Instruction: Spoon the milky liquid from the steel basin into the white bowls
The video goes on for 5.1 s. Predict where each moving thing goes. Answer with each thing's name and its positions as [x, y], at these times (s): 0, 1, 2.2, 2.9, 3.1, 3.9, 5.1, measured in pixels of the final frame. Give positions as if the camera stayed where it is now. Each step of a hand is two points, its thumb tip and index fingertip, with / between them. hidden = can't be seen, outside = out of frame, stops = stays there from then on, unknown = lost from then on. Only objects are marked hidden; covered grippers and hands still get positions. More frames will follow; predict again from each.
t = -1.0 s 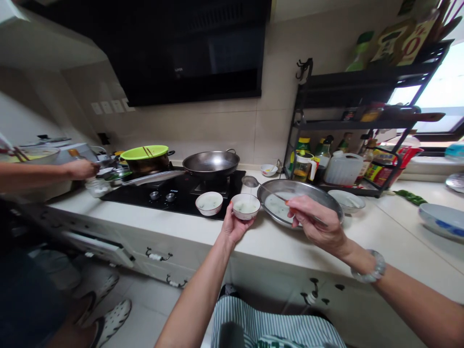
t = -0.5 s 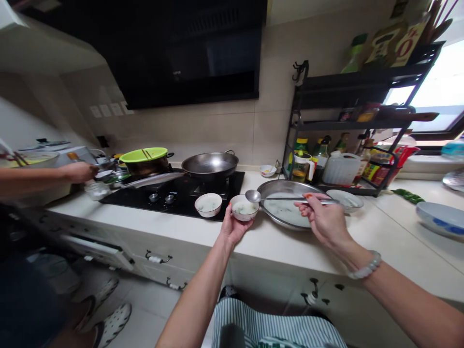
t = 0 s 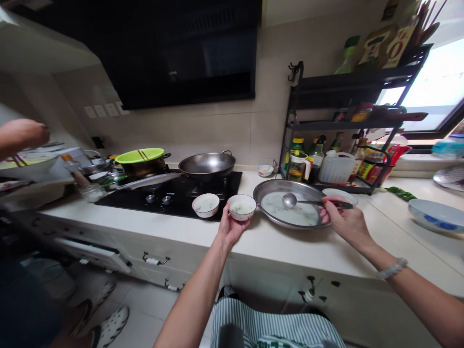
steel ladle with dark handle: [312, 202] [314, 204] [309, 198] [285, 188] [275, 194] [284, 195] [312, 204]
right hand: [321, 200]/[321, 200] [329, 200]/[332, 199] [325, 193]/[327, 192] [301, 180]/[306, 182] [289, 186]/[289, 188] [305, 189]/[307, 192] [328, 197]/[331, 199]

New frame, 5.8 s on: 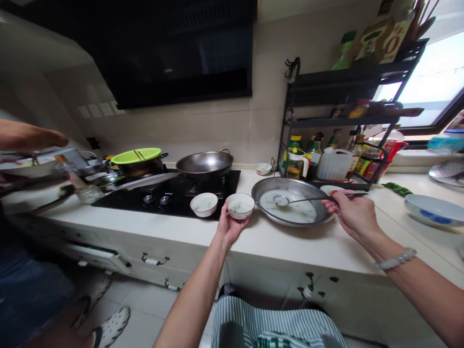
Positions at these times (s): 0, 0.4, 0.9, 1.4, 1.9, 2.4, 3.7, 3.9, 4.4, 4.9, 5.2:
steel ladle with dark handle: [310, 199] [307, 193] [273, 192] [267, 200] [296, 200] [305, 201] [307, 200] [308, 199] [300, 188] [270, 196] [268, 200]
right hand: [329, 193]/[329, 195] [327, 189]/[327, 188] [287, 184]/[288, 185] [285, 205]/[281, 201] [306, 198]/[307, 198] [318, 194]/[322, 195] [325, 194]/[325, 194] [326, 194]/[326, 194] [320, 183]/[321, 181] [283, 202]/[280, 198] [286, 203]/[284, 201]

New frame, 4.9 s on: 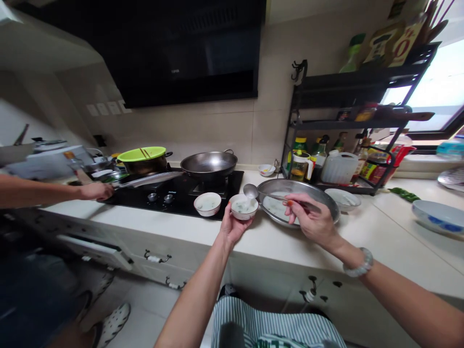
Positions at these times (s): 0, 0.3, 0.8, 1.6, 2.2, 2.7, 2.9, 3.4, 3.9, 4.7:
steel ladle with dark handle: [276, 197] [273, 201] [301, 199] [310, 201] [313, 199] [313, 199] [313, 198] [310, 193] [276, 194] [287, 198]
right hand: [289, 203]/[285, 200] [291, 205]/[289, 202] [316, 193]/[319, 194] [326, 195]/[329, 196] [331, 194]/[332, 194] [332, 194]/[334, 193] [332, 195]/[333, 193] [328, 189]/[330, 188] [290, 187]/[290, 189] [306, 193]/[311, 196]

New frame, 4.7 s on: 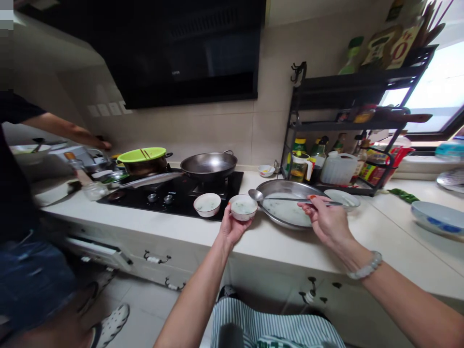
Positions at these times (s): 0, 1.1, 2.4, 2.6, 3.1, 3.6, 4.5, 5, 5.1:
steel ladle with dark handle: [286, 199] [304, 202] [310, 202] [310, 202] [310, 201] [305, 191] [277, 202] [302, 201] [299, 203]
right hand: [306, 194]/[311, 197] [319, 196]/[322, 197] [326, 197]/[329, 197] [325, 196]/[329, 197] [326, 195]/[329, 195] [322, 185]/[325, 185] [295, 204]/[294, 202] [313, 194]/[316, 196] [308, 197]/[310, 200]

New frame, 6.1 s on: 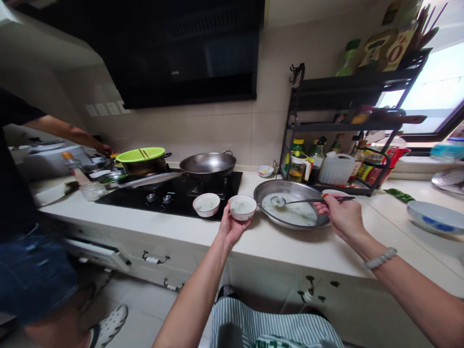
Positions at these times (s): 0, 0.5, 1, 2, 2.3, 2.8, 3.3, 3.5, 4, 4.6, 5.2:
steel ladle with dark handle: [305, 201] [307, 201] [309, 200] [310, 200] [310, 200] [309, 200] [284, 189] [274, 197] [270, 204] [295, 207] [306, 203]
right hand: [319, 194]/[324, 197] [321, 193]/[325, 195] [321, 193]/[326, 194] [326, 195]/[328, 193] [327, 195]/[328, 193] [325, 195]/[327, 193] [301, 179]/[306, 182] [288, 190]/[288, 191] [286, 219]/[280, 214] [301, 203]/[302, 204] [322, 197]/[326, 198]

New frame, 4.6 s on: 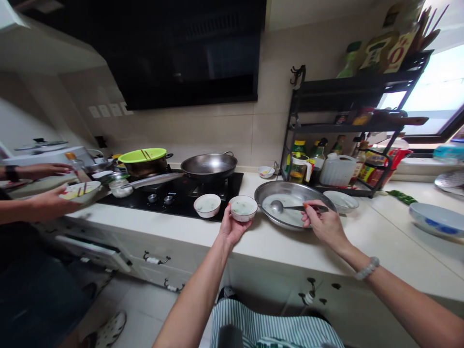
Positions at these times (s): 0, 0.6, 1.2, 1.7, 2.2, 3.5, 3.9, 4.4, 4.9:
steel ladle with dark handle: [296, 208] [307, 204] [311, 201] [311, 202] [312, 203] [274, 195] [277, 199] [294, 201] [299, 203]
right hand: [302, 204]/[303, 205] [323, 199]/[327, 199] [331, 198]/[332, 196] [331, 198]/[332, 197] [329, 197]/[331, 197] [289, 202]/[286, 198] [295, 200]/[294, 198] [303, 196]/[305, 197] [312, 198]/[316, 198]

